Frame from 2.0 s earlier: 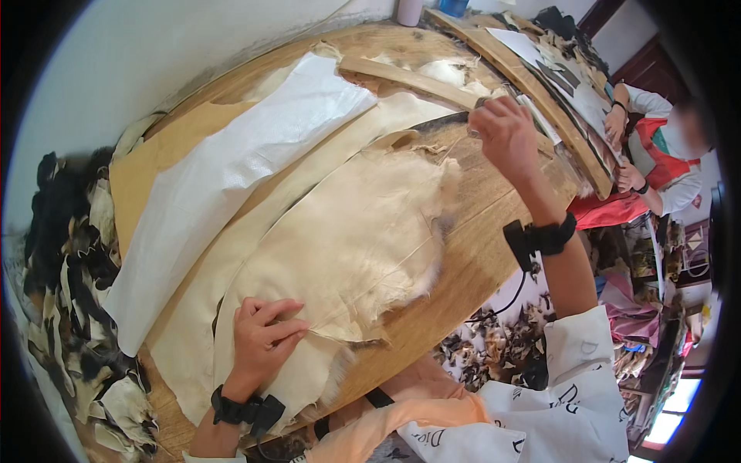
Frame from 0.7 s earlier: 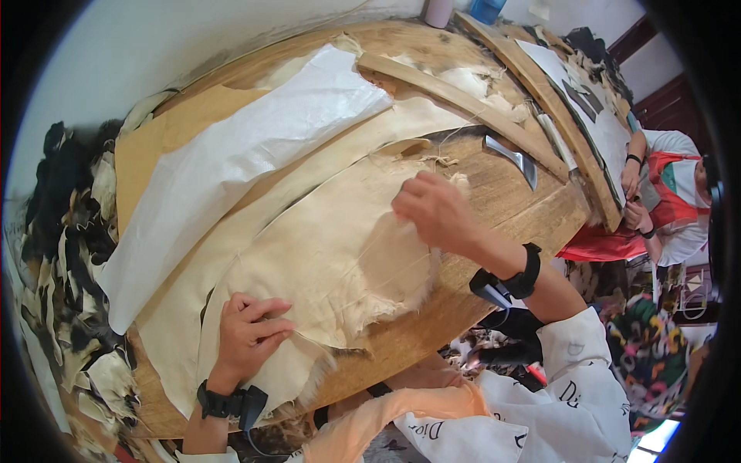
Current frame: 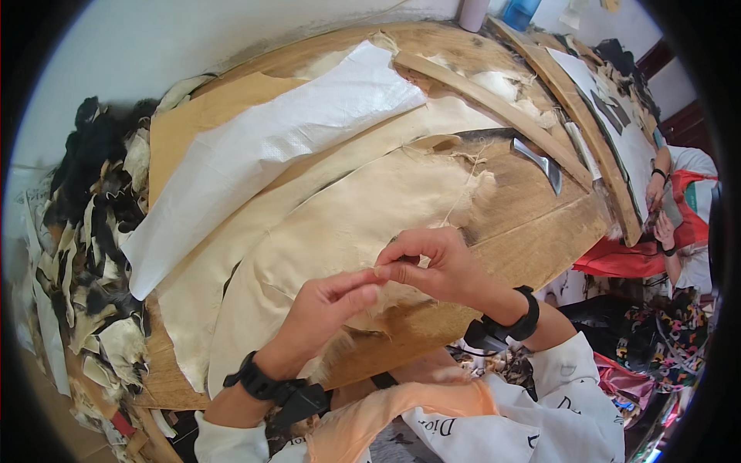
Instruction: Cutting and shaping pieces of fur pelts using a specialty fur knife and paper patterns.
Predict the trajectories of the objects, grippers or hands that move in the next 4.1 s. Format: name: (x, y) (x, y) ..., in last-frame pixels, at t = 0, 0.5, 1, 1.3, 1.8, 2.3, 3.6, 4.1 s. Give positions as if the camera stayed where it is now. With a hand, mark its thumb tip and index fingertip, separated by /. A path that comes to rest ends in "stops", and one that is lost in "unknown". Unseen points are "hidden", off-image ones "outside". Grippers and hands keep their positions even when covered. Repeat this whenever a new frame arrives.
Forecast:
thin pale thread: (440, 226) (435, 233) (397, 262) (393, 268) (399, 237) (383, 227) (348, 270) (373, 258)
left hand: (373, 296)/(380, 282) (374, 267)/(381, 256) (370, 277)/(372, 285) (375, 304)/(376, 305) (382, 255)/(385, 243) (370, 249)/(369, 251) (340, 275)/(339, 276) (334, 294)/(334, 294)
right hand: (384, 270)/(386, 266) (390, 271)/(391, 267) (412, 235)/(415, 232) (418, 225)/(418, 223) (415, 223)/(414, 221) (403, 199)/(401, 191) (361, 282)/(360, 267) (390, 231)/(398, 225)

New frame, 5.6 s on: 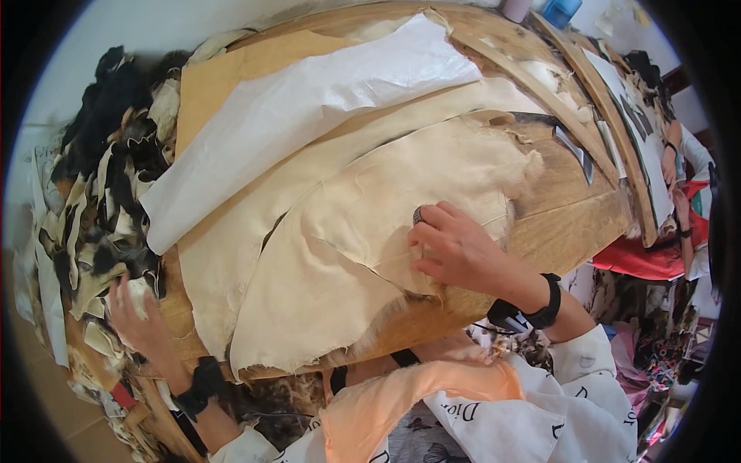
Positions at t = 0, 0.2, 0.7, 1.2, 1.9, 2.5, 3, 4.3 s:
thin pale thread: (423, 252) (412, 258) (383, 275) (379, 329) (359, 278) (389, 338) (368, 274) (452, 294)
left hand: (147, 291)/(134, 276) (296, 268)/(300, 254) (355, 271)/(359, 263) (357, 270)/(362, 263) (370, 289)/(374, 274) (360, 264)/(358, 262) (362, 275)/(362, 260) (395, 277)/(394, 273)
right hand: (421, 256)/(423, 245) (419, 261)/(421, 251) (405, 292)/(402, 289) (408, 385)/(398, 383) (392, 307)/(383, 303) (428, 363)/(430, 365) (400, 308)/(396, 306) (498, 305)/(492, 298)

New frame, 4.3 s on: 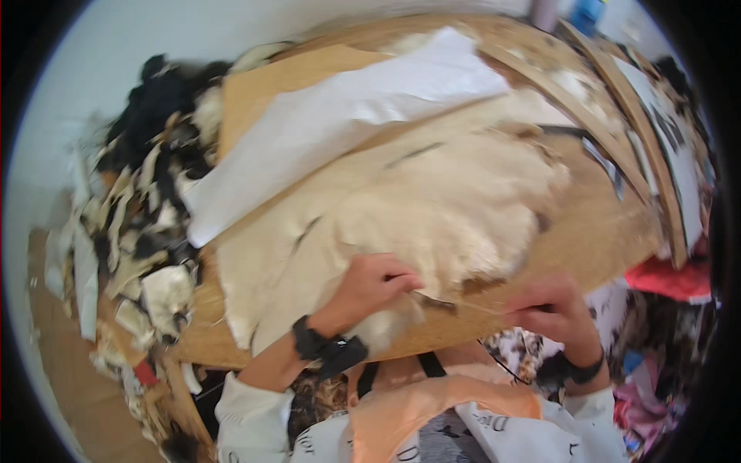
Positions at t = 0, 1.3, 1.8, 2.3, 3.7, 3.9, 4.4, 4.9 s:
thin pale thread: (469, 306) (566, 239) hidden hidden hidden hidden hidden hidden
left hand: (416, 285)/(416, 281) (374, 251)/(370, 255) (352, 259)/(352, 265) (226, 317)/(219, 313) (257, 306)/(258, 286) (329, 276)/(310, 237) (327, 279)/(324, 242) (391, 302)/(398, 259)
right hand: (513, 320)/(507, 313) (619, 234)/(613, 232) (651, 199)/(649, 197) (643, 167)/(643, 165) (493, 231)/(489, 226) (506, 264)/(503, 258) (458, 283)/(458, 279) (419, 299)/(425, 295)

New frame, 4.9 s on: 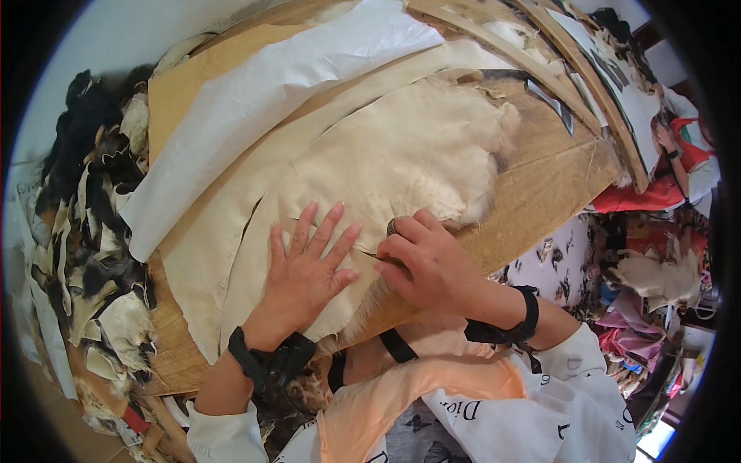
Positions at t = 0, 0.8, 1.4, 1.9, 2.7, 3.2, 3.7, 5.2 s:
tan paper pattern with white back: (257, 98) (257, 98) (269, 101) (237, 112) (294, 173) (293, 174) (285, 155) (293, 144)
cream fur pelt: (365, 199) (355, 205) (452, 161) stops
left hand: (356, 276)/(352, 228) (359, 277)/(355, 225) (124, 221)/(131, 221) (138, 273)/(115, 253) (215, 358)/(214, 342) (230, 360)/(226, 345) (229, 353)/(218, 330) (264, 262)/(241, 224)
right hand: (387, 264)/(392, 257) (415, 282)/(396, 256) (430, 290)/(414, 279) (467, 234)/(451, 232) (347, 229)/(314, 224) (351, 257)/(294, 244) (340, 263)/(293, 253) (452, 130)/(449, 114)

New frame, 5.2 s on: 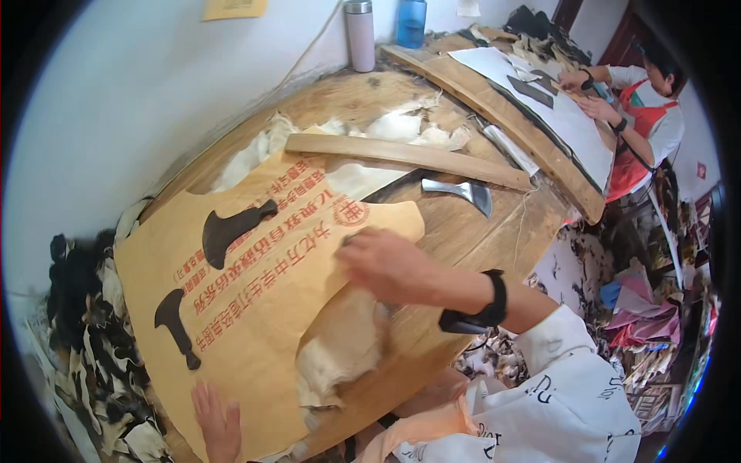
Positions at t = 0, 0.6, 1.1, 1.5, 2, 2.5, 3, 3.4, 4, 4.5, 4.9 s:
silver-handled fur knife: (459, 191) (451, 194) (456, 203) (401, 198) (376, 222) (403, 178) (445, 169) (426, 163) (266, 305) (260, 290) (299, 258)
tan paper pattern with white back: (245, 295) (245, 295) (245, 295) (226, 291) (241, 307) (242, 301) (254, 295) stops
flat wooden ruler: (411, 155) (411, 155) (411, 155) (411, 155) (411, 155) (411, 155) (412, 162) (356, 166) (244, 329) (251, 328) (251, 326)
left hand: (234, 403)/(210, 377) (361, 310)/(317, 246) (352, 302)/(330, 257) (261, 278)/(275, 270) (272, 278)/(289, 271) (324, 281)/(325, 282) (345, 291)/(345, 271) (352, 292)/(349, 265) (231, 403)/(214, 386) (240, 403)/(220, 382) (241, 403)/(223, 381)
right hand: (346, 282)/(340, 267) (458, 214)/(453, 193) (450, 208)/(445, 196) (379, 208)/(382, 207) (359, 228)/(368, 226) (390, 180)/(399, 177) (430, 178)/(426, 153) (411, 177)/(387, 143) (274, 313)/(244, 307) (246, 293)/(245, 297) (285, 266)/(284, 256)

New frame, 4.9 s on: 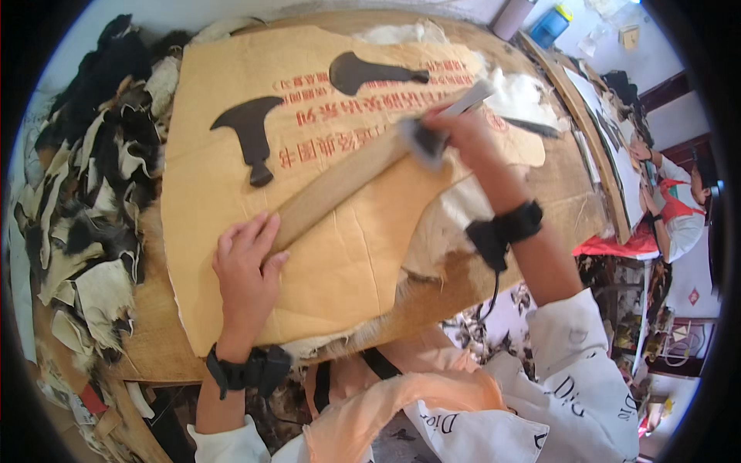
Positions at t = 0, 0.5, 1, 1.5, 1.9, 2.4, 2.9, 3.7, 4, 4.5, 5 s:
silver-handled fur knife: (446, 118) (483, 112) (387, 190) (339, 249) (341, 264) (350, 271) (359, 265) (371, 224) (370, 236) (365, 245) (389, 196)
cream fur pelt: (446, 231) (446, 231) (446, 231) (446, 231) (446, 231) (446, 231) (446, 231) (446, 231) (446, 231) (448, 216) (456, 214)
left hand: (278, 261)/(272, 221) (276, 255)/(272, 214) (401, 253)/(394, 206) (373, 248)/(375, 256) (375, 269)/(375, 278) (389, 288)/(376, 283) (401, 284)/(387, 269) (408, 231)/(392, 240) (413, 269)/(390, 245) (400, 294)/(392, 245) (423, 237)/(413, 205)
right hand: (422, 120)/(420, 113) (459, 108)/(457, 102) (383, 212)/(392, 187) (412, 261)/(413, 251) (399, 278)/(401, 272) (395, 280)/(400, 273) (397, 284)/(402, 276) (407, 285)/(410, 273) (407, 287)/(410, 276) (408, 272)/(411, 267) (452, 253)/(449, 243)

